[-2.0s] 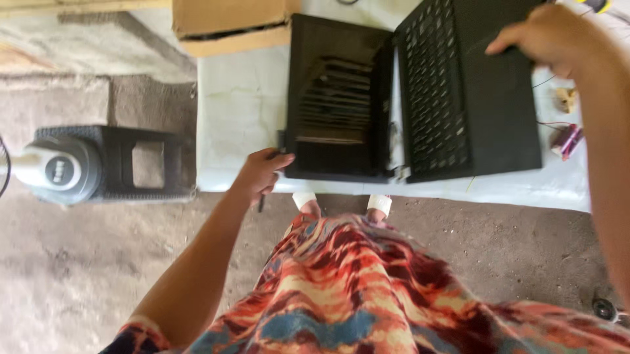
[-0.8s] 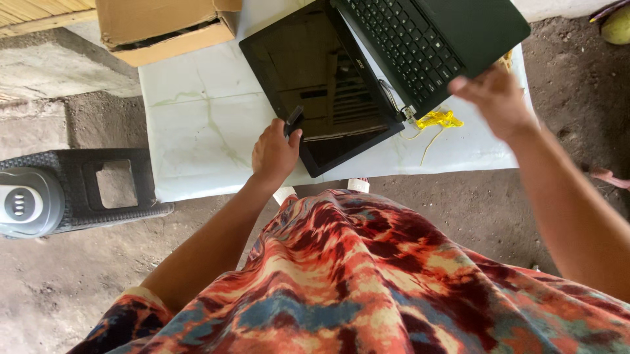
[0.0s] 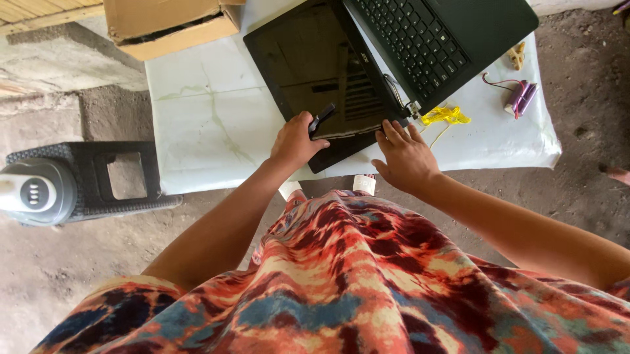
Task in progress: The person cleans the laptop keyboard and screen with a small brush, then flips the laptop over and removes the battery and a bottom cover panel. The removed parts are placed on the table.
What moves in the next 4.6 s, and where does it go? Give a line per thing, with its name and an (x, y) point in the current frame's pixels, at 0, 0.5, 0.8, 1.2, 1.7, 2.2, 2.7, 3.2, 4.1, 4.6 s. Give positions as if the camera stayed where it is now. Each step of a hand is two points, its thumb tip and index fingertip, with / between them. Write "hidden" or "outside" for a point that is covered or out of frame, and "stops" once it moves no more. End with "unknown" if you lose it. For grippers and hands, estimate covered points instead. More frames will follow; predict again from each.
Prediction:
black laptop: (379, 61) (364, 60) (365, 60) (365, 58) (367, 61) stops
small black brush: (317, 122) (353, 127) (289, 94) (346, 116) (333, 93) (250, 65) (341, 129) (278, 89) (325, 132) (270, 118)
left hand: (326, 143)/(309, 126) (353, 131)/(344, 141) (287, 93)/(283, 106) (342, 114)/(335, 127) (327, 98)/(328, 102) (259, 69)/(262, 67) (339, 128)/(329, 141) (273, 91)/(277, 101) (316, 131)/(306, 147) (269, 124)/(267, 138)
right hand: (374, 163)/(380, 130) (363, 174)/(370, 131) (360, 177)/(370, 133) (360, 176)/(369, 132) (361, 177)/(370, 133) (358, 177)/(373, 134) (362, 176)/(372, 134) (368, 172)/(372, 134) stops

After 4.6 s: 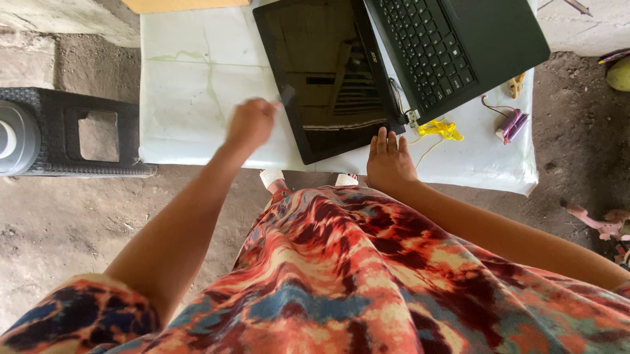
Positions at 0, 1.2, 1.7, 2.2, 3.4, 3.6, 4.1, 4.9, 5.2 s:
black laptop: (387, 61) (392, 53) (389, 48) (402, 56) (353, 61) (349, 61) (345, 60) stops
small black brush: (279, 102) (277, 96) (298, 94) (290, 44) (326, 101) (289, 71) (314, 74) (267, 73) (196, 33)
left hand: (277, 108)/(273, 123) (298, 109)/(277, 121) (289, 89)/(277, 106) (292, 38)/(280, 52) (320, 96)/(312, 99) (281, 67)/(283, 72) (304, 72)/(297, 72) (254, 66)/(246, 68) (201, 39)/(194, 46)
right hand: (370, 171)/(378, 136) (311, 172)/(311, 120) (299, 159)/(303, 107) (314, 167)/(318, 117) (328, 157)/(340, 114) (320, 155)/(333, 111) (316, 155)/(326, 96) (316, 156)/(317, 94) (317, 156)/(315, 95)

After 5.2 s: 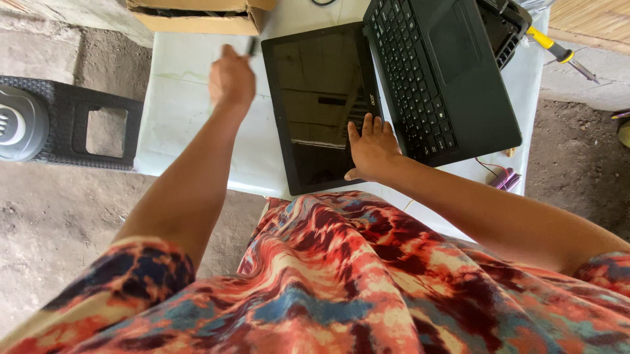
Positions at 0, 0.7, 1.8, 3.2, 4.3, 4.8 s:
small black brush: (248, 54) (296, 88) (276, 43) (248, 57) (341, 99) (266, 81)
left hand: (251, 59)/(243, 65) (292, 78)/(280, 88) (284, 43)/(279, 52) (255, 59)/(246, 71) (336, 94)/(324, 100) (270, 82)/(257, 93)
right hand: (348, 180)/(352, 121) (346, 179)/(350, 119) (352, 189)/(351, 112) (353, 188)/(351, 111) stops

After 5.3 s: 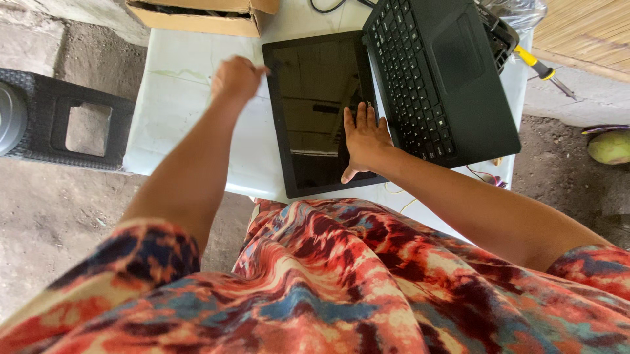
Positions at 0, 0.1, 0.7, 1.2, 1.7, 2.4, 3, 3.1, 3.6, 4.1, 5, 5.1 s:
black laptop: (380, 97) (380, 97) (380, 95) (379, 95) (380, 95) (383, 97) (372, 102) (368, 101) (362, 98) (355, 101) (344, 97) (342, 96)
small black brush: (264, 71) (242, 47) (263, 141) (279, 98) stops
left hand: (266, 71)/(254, 78) (252, 52)/(241, 62) (273, 143)/(259, 149) (268, 114)/(247, 92) (284, 131)/(265, 125) (287, 121)/(287, 131) (300, 112)/(302, 121) (304, 113)/(305, 122) (311, 111)/(317, 122) (304, 102)/(315, 127) (286, 98)/(296, 119) (291, 93)/(293, 109)
right hand: (347, 185)/(349, 107) (347, 184)/(349, 107) (347, 183)/(348, 106) (345, 183)/(347, 106) (344, 179)/(355, 126) (445, 134)/(451, 129) (405, 143)/(417, 103) (398, 154)/(406, 111) (359, 178)/(361, 136) (362, 177)/(371, 147) (401, 165)/(413, 163) (403, 159)/(414, 161)

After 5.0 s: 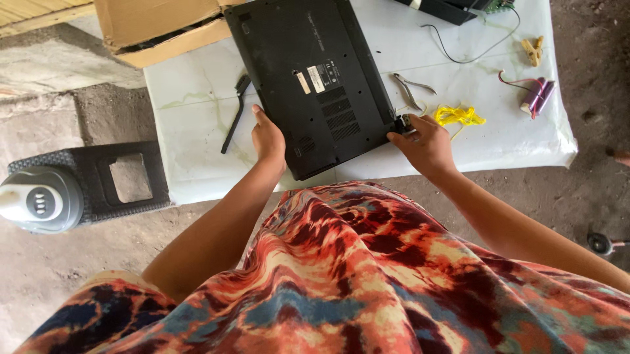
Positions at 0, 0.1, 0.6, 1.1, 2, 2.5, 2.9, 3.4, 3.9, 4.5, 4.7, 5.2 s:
black laptop: (311, 84) (308, 83) (312, 88) (311, 84) (306, 47) (302, 52) (305, 53) (312, 59) (313, 60) (320, 39) (319, 47) (325, 52)
left hand: (254, 104)/(275, 119) (256, 99)/(269, 110) (274, 101)/(277, 121) (272, 98)/(270, 109) (246, 52)/(247, 61) (239, 57)/(240, 71) (240, 57)/(242, 64) (259, 63)/(254, 81) (259, 65)/(252, 86) (259, 89)/(256, 81) (260, 99)/(257, 87) (260, 105)/(255, 89)
right hand: (391, 137)/(404, 129) (391, 129)/(405, 126) (354, 76)/(379, 98) (362, 84)/(366, 94) (359, 62)/(362, 54) (354, 76)/(359, 66) (358, 81)/(362, 71) (364, 90)/(357, 79) (363, 91)/(359, 81) (367, 93)/(374, 72) (370, 97)/(379, 76) (398, 13)/outside

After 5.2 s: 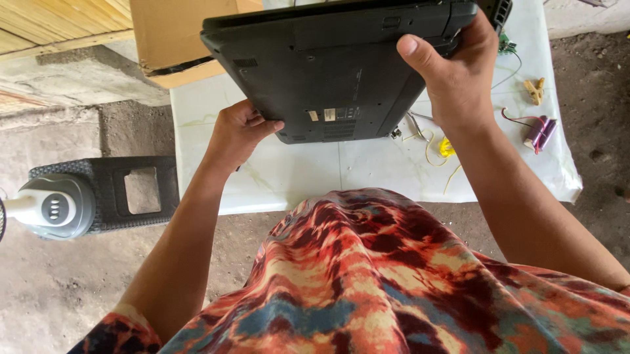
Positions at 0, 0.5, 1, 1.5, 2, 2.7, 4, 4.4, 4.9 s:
black laptop: (340, 79) (337, 86) (361, 83) (359, 85) (357, 82) (356, 82) (344, 82) (333, 76) (338, 84)
left hand: (279, 125)/(276, 110) (330, 33)/(295, 10) (391, 31)/(380, 20) (390, 28)/(380, 21) (390, 53)/(402, 5) (426, 61)/(429, 18) (408, 81)/(398, 45) (409, 84)/(394, 53) (312, 80)/(282, 55)
right hand: (405, 46)/(418, 33) (404, 54)/(420, 32) (404, 50)/(417, 39) (408, 50)/(416, 44) (406, 57)/(419, 31) (402, 65)/(417, 38) (388, 96)/(399, 66) (385, 95)/(396, 67) (381, 85)/(392, 70)

